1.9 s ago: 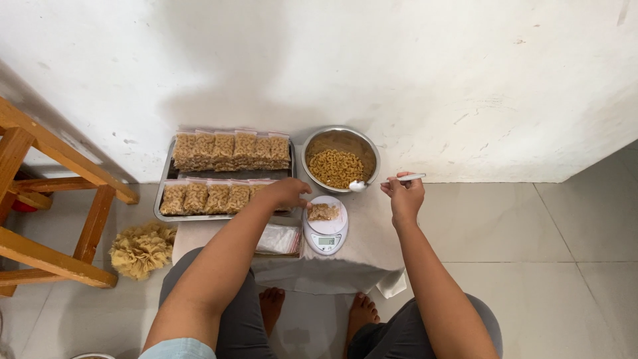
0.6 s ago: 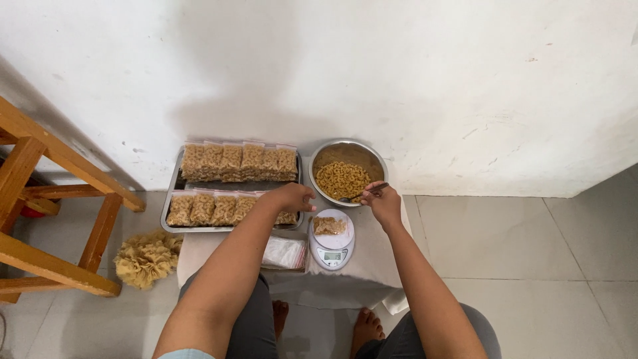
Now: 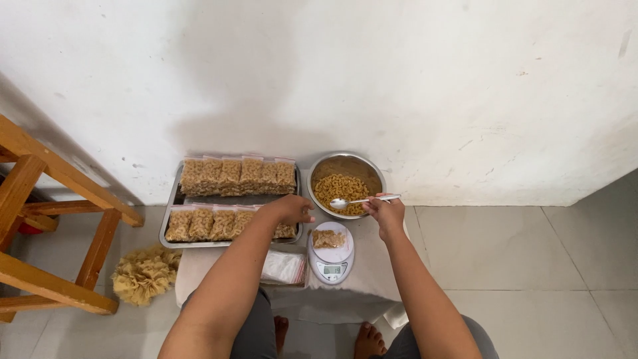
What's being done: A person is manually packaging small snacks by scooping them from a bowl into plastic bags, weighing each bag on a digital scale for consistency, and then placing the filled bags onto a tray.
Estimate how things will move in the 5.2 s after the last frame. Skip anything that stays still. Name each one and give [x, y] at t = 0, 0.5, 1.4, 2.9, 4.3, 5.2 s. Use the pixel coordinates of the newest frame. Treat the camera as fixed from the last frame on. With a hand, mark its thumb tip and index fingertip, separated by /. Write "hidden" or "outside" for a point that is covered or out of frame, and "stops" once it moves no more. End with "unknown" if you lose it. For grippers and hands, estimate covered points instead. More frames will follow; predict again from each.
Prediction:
metal spoon: [365, 200] [361, 204] [387, 202] [383, 225] [395, 194] [326, 197]
small zip bag filled with snacks: [328, 239] [328, 239] [328, 239] [328, 239] [341, 234] [316, 167]
left hand: [314, 220]/[312, 210] [314, 221]/[311, 210] [322, 223]/[320, 212] [325, 232]/[324, 221] [344, 244]/[338, 232] [303, 148]/[319, 144]
right hand: [372, 199]/[376, 195] [360, 201]/[361, 200] [393, 202]/[397, 197] [389, 223]/[391, 218] [401, 192]/[404, 188] [331, 187]/[327, 184]

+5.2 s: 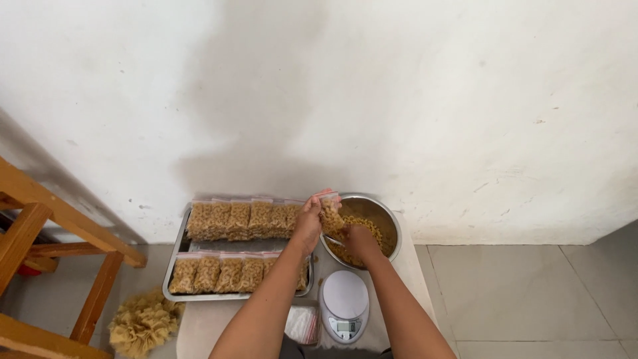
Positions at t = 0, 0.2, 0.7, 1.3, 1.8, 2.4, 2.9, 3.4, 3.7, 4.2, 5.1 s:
metal spoon: [339, 243] [357, 243] stops
small zip bag filled with snacks: [330, 214] [336, 211] [349, 210] [345, 209] [349, 210] [351, 218] [354, 219] [356, 221] [356, 222] [355, 219] [358, 217]
left hand: [317, 194]/[332, 189] [324, 192]/[340, 188] [346, 205]/[345, 203] [350, 213]/[344, 199] [346, 201]/[347, 201] [351, 207]/[351, 208] [351, 209]/[352, 212] [354, 209]/[354, 211] [356, 206]/[356, 208] stops
right hand: [344, 232]/[340, 228] [343, 201]/[339, 197] [342, 216]/[354, 223] [341, 219]/[348, 219] [347, 216]/[351, 217] [352, 210]/[353, 208] [353, 209]/[353, 208] [357, 210]/[356, 211] [357, 209]/[355, 208] [355, 205]/[353, 206] [358, 204]/[359, 204]

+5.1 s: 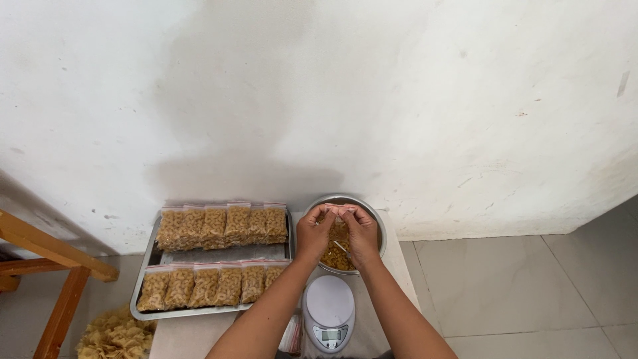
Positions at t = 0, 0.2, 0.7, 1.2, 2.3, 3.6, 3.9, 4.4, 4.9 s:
small zip bag filled with snacks: [338, 222] [337, 222] [338, 223] [331, 225] [255, 265] [156, 280] [163, 281] [162, 281] [160, 286]
left hand: [335, 208]/[339, 211] [334, 206]/[340, 210] [324, 208]/[334, 208] [330, 217]/[328, 221] [254, 275]/[251, 261] [157, 282]/[155, 275] [164, 282]/[161, 276] [155, 285]/[151, 264] [167, 287]/[174, 283]
right hand: [338, 208]/[338, 208] [342, 209]/[340, 206] [348, 208]/[342, 204] [333, 220]/[332, 221] [254, 267]/[256, 269] [321, 246]/[318, 239] [322, 248]/[318, 242] [325, 249]/[321, 242] [318, 252]/[315, 246]

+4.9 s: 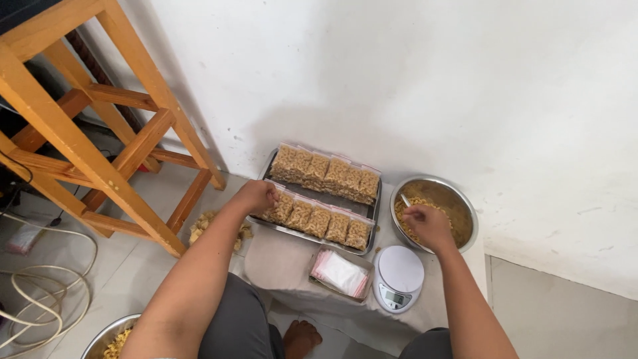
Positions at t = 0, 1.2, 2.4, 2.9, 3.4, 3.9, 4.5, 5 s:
metal spoon: [412, 209] [412, 209] [412, 209] [412, 209] [412, 209] [412, 209] [461, 203] [437, 215]
small clear zip bag: hidden [406, 205] [420, 198] [421, 196] [421, 202] [417, 188] stops
left hand: [271, 203]/[276, 202] [409, 205]/[402, 200] [417, 199]/[415, 204] [412, 192]/[409, 198] [423, 211]/[434, 189] [421, 196]/[420, 178] stops
right hand: [405, 219]/[403, 214] [418, 207]/[410, 205] [424, 198]/[419, 198] [428, 200]/[420, 197] [425, 202]/[423, 197] [430, 207]/[427, 203] [465, 202]/[465, 204] [431, 214]/[430, 215]

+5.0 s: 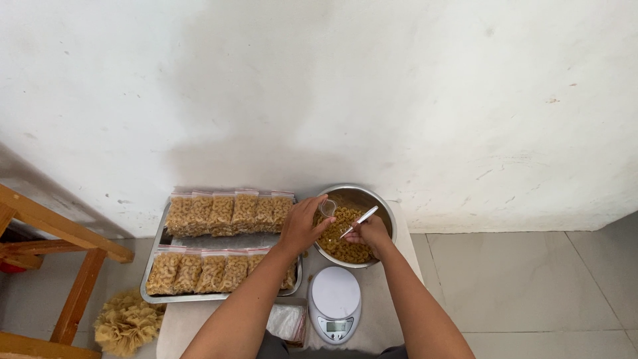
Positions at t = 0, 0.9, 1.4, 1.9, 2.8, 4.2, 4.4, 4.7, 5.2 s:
metal spoon: [357, 223] [374, 206] [373, 204] [365, 220] [377, 208] [354, 224] [355, 228] [358, 226] [375, 204]
small clear zip bag: [326, 209] [335, 221] [336, 221] [330, 213] [329, 214] [325, 209] [324, 209] [324, 209] [330, 216]
left hand: [332, 216]/[327, 195] [337, 229]/[333, 209] [337, 228]/[332, 209] [333, 216]/[328, 203] [334, 221]/[328, 202] [330, 213]/[324, 198] [329, 213]/[322, 197] [329, 213]/[322, 197] [336, 219]/[329, 201]
right hand: [353, 223]/[353, 223] [382, 201]/[382, 199] [380, 199]/[380, 197] [366, 214]/[366, 213] [381, 204]/[382, 202] [356, 220]/[354, 219] [354, 224]/[354, 221] [359, 220]/[360, 219] [382, 199]/[383, 197]

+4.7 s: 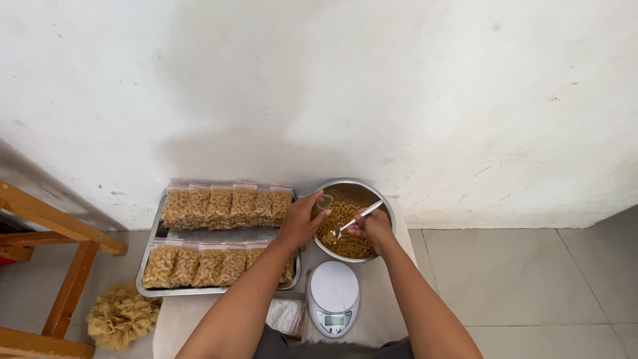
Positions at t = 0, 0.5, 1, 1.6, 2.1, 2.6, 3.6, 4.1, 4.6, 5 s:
metal spoon: [356, 220] [375, 199] [375, 196] [372, 206] [360, 221] [368, 211] [374, 197] [371, 195] [362, 215] [355, 221]
small clear zip bag: [323, 203] [329, 211] [331, 212] [329, 208] [328, 207] [327, 209] [333, 214] [332, 214] [327, 207] [324, 204]
left hand: [328, 207]/[321, 191] [335, 213]/[328, 195] [337, 218]/[331, 199] [334, 212]/[329, 197] [332, 212]/[326, 194] [333, 213]/[327, 196] [337, 221]/[332, 201] [338, 222]/[332, 202] [331, 211]/[326, 194] [329, 211]/[323, 192]
right hand: [357, 215]/[358, 214] [381, 194]/[383, 193] [381, 192]/[382, 189] [376, 200]/[373, 199] [356, 219]/[356, 218] [371, 205]/[372, 204] [378, 192]/[379, 189] [377, 190]/[377, 189] [364, 211]/[362, 210] [354, 216]/[354, 216]

